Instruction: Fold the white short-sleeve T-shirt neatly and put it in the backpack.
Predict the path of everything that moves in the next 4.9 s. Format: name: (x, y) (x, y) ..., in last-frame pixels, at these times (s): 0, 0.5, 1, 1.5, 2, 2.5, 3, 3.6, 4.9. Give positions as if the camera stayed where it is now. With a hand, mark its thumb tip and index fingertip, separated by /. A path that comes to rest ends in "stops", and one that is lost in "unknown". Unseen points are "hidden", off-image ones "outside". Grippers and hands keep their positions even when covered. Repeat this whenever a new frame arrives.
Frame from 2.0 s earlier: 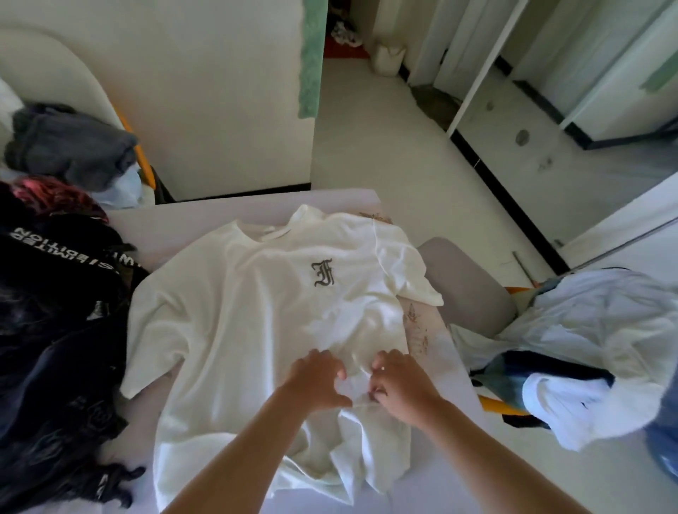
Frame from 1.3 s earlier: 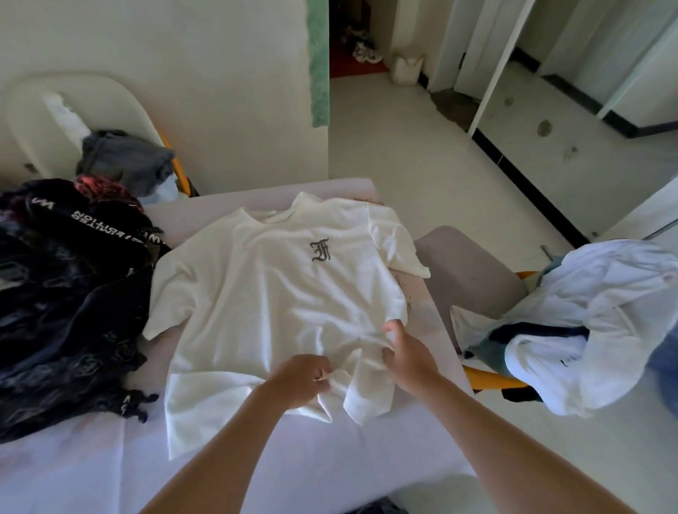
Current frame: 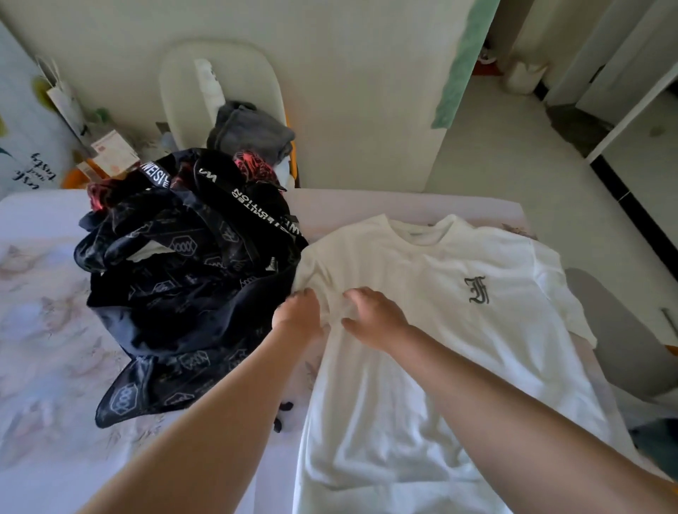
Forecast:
white short-sleeve T-shirt: (440, 360) (433, 340) (443, 337) (447, 332) (458, 321) (457, 325) (448, 342) (446, 356) (442, 325)
left hand: (324, 325)/(309, 298) (353, 271)/(379, 270) (377, 300)/(348, 277) (364, 269)/(371, 255) (379, 223)/(382, 218) (400, 333)/(393, 305) (361, 341)/(362, 321) (335, 364)/(321, 343) (367, 296)/(359, 265)
right hand: (345, 318)/(345, 292) (387, 281)/(375, 269) (386, 282)/(390, 287) (405, 282)/(415, 255) (469, 267)/(452, 256) (428, 339)/(414, 294) (445, 339)/(425, 301) (415, 377)/(397, 352) (393, 312)/(396, 285)

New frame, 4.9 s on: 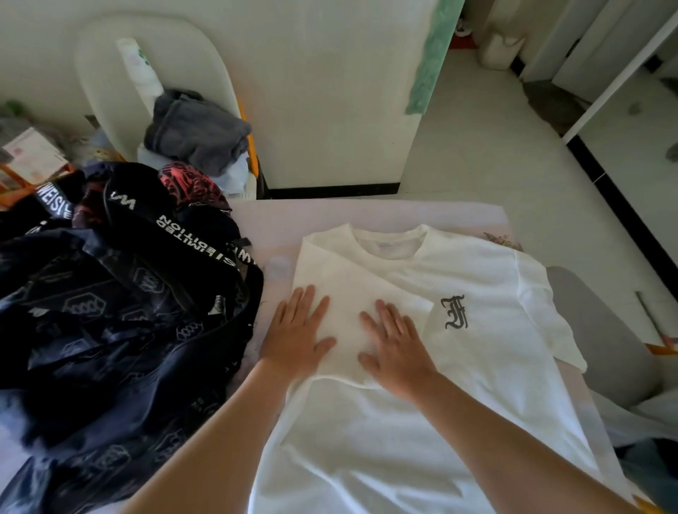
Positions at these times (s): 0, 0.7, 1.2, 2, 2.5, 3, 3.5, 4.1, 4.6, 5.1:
white short-sleeve T-shirt: (418, 366) (419, 371) (460, 371) (445, 370) (424, 354) (423, 358) (425, 411) (423, 451) (428, 466) (460, 419)
left hand: (332, 336)/(323, 296) (531, 340)/(531, 327) (588, 340)/(577, 316) (457, 308)/(444, 293) (490, 313)/(472, 269) (485, 331)/(481, 301) (520, 503)/(507, 478) outside outside (479, 376)/(485, 359)
right hand: (363, 354)/(367, 316) (582, 367)/(571, 344) (594, 334)/(595, 324) (515, 319)/(497, 290) (499, 303)/(494, 270) (515, 328)/(512, 296) outside/(543, 504) outside outside (612, 400)/(589, 380)

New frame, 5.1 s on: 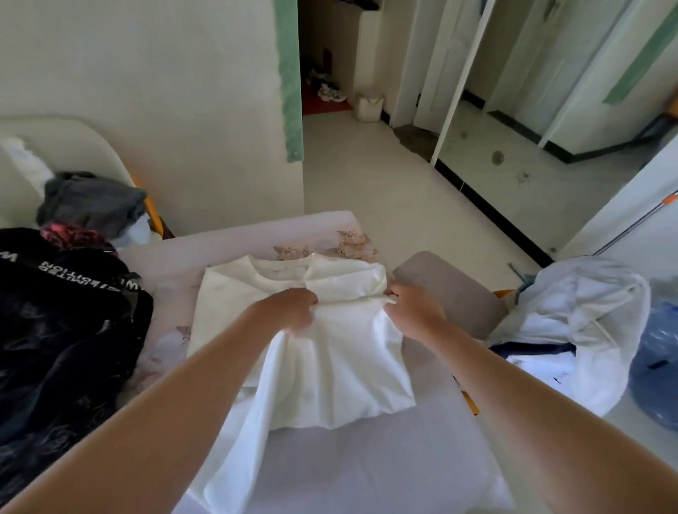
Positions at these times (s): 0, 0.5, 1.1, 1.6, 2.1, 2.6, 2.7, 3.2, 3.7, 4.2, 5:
white short-sleeve T-shirt: (302, 350) (296, 336) (294, 336) (287, 336) (300, 320) (297, 321) (294, 327) (290, 329) (280, 356) (289, 358) (291, 347)
left hand: (306, 313)/(316, 305) (300, 345)/(286, 313) (270, 375)/(262, 353) (247, 373)/(249, 375) (212, 285)/(209, 260) (175, 336)/(177, 352) (154, 352)/(158, 364) (197, 400)/(221, 391) (258, 343)/(266, 346) (269, 312)/(276, 301) (267, 287)/(265, 275)
right hand: (391, 304)/(383, 298) (326, 349)/(324, 316) (323, 363)/(280, 349) (289, 351)/(282, 345) (269, 288)/(265, 255) (264, 349)/(258, 331) (263, 360)/(258, 344) (317, 386)/(280, 350) (324, 328)/(309, 324) (351, 285)/(343, 271) (361, 264)/(366, 249)

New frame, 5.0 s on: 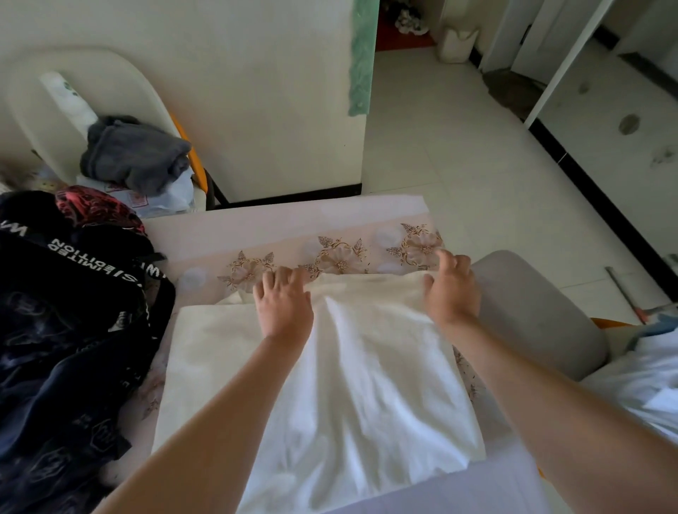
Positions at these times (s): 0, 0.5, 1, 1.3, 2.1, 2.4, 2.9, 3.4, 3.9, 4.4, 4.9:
white short-sleeve T-shirt: (323, 382) (317, 384) (311, 387) (307, 386) (298, 369) (297, 377) (255, 418) (256, 397) (281, 375) (272, 378) (280, 376)
left hand: (302, 298)/(302, 283) (287, 317)/(285, 297) (209, 325)/(222, 312) (257, 329)/(266, 309) (437, 346)/(467, 339) (418, 344)/(425, 344) (264, 379)/(288, 375) (301, 384)/(295, 346) (329, 444)/(323, 384) (209, 402)/(209, 374) (184, 427)/(172, 404)
right hand: (427, 281)/(437, 262) (387, 320)/(381, 289) (360, 317)/(360, 287) (354, 334)/(357, 308) (444, 390)/(461, 361) (440, 402)/(449, 396) (302, 453)/(297, 417) (306, 417)/(300, 374) (337, 380)/(337, 345) (270, 346)/(258, 334) (222, 337)/(174, 339)

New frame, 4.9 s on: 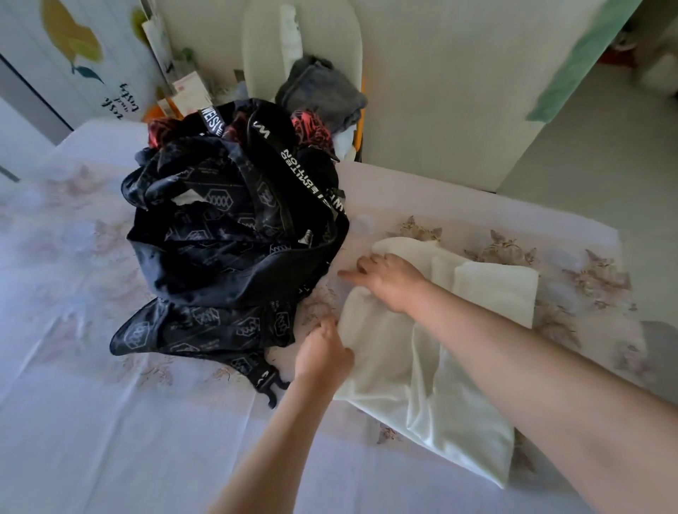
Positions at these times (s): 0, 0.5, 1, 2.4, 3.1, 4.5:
white short-sleeve T-shirt: (434, 344) (476, 363) (488, 364) (482, 356) (489, 362) (485, 347)
left hand: (340, 347)/(331, 323) (460, 373)/(456, 342) (495, 348)/(499, 327) (443, 430)/(444, 369) (450, 440)/(460, 405) (450, 393)/(474, 336)
right hand: (386, 286)/(345, 270) (497, 294)/(475, 288) (523, 338)/(515, 318) (468, 428)/(488, 382) (496, 453)/(482, 424) (502, 407)/(512, 347)

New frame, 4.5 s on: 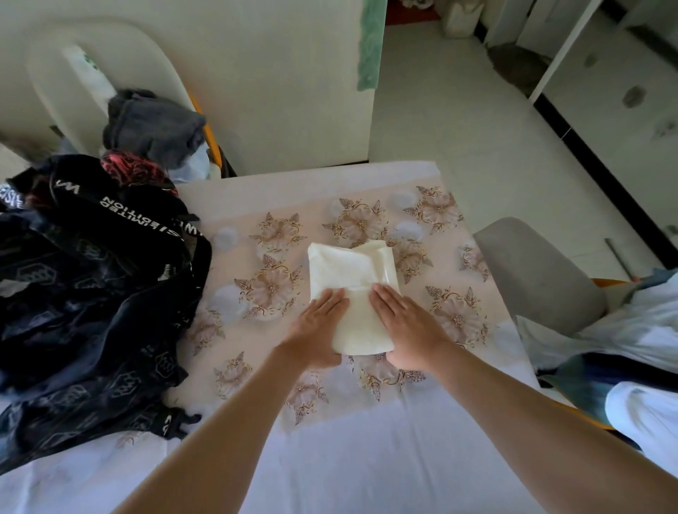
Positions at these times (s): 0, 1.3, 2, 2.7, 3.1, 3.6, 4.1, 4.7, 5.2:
white short-sleeve T-shirt: (355, 300) (361, 325) (360, 346) (154, 331) (63, 353) (55, 359) (43, 364) (13, 373) (38, 362)
black patterned backpack: (90, 302) (90, 302) (90, 302) (90, 302) (90, 302) (50, 301) (35, 310) (35, 310) (44, 306)
left hand: (341, 351)/(344, 294) (345, 318)/(341, 292) (349, 339)/(335, 313) (59, 311)/(77, 258) outside/(7, 245) outside/(1, 305) (35, 351)/(41, 340) outside/(5, 358) (18, 274)/(37, 253)
right hand: (385, 341)/(374, 290) (368, 321)/(367, 287) (362, 356)/(342, 286) (119, 328)/(138, 283) (36, 319)/(76, 286) (65, 333)/(56, 337) (33, 389)/(47, 329) (43, 344)/(16, 327) (82, 352)/(40, 325)

